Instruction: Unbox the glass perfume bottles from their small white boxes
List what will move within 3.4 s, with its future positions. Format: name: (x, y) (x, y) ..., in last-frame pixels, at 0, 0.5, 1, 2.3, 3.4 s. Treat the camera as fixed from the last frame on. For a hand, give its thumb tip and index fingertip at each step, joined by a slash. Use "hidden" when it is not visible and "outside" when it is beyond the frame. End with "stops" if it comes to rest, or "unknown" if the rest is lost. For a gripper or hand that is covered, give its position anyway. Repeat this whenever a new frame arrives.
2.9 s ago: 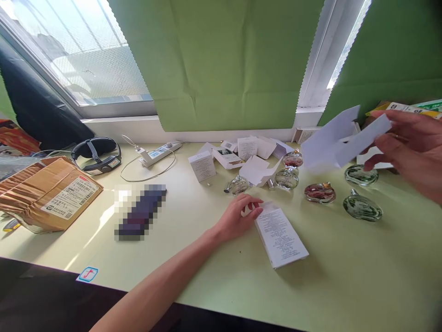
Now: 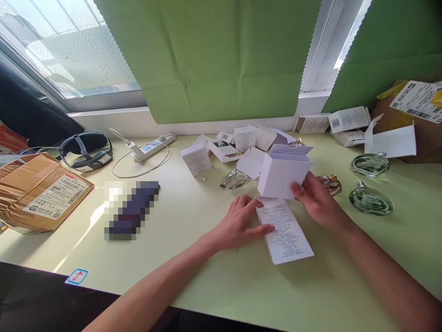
plain white cardboard box insert: (283, 173) (314, 173) (308, 178) (268, 184) (260, 184)
white perfume box with printed text: (284, 231) (275, 212) (274, 210) (272, 214) (263, 218)
left hand: (274, 230)/(266, 213) (263, 213)/(265, 196) (263, 213)/(260, 187) (253, 206)/(259, 194) (247, 203)/(256, 186)
right hand: (292, 184)/(285, 171) (307, 192)/(307, 163) (306, 195)/(301, 177) (292, 198)/(287, 183) (283, 204)/(282, 187)

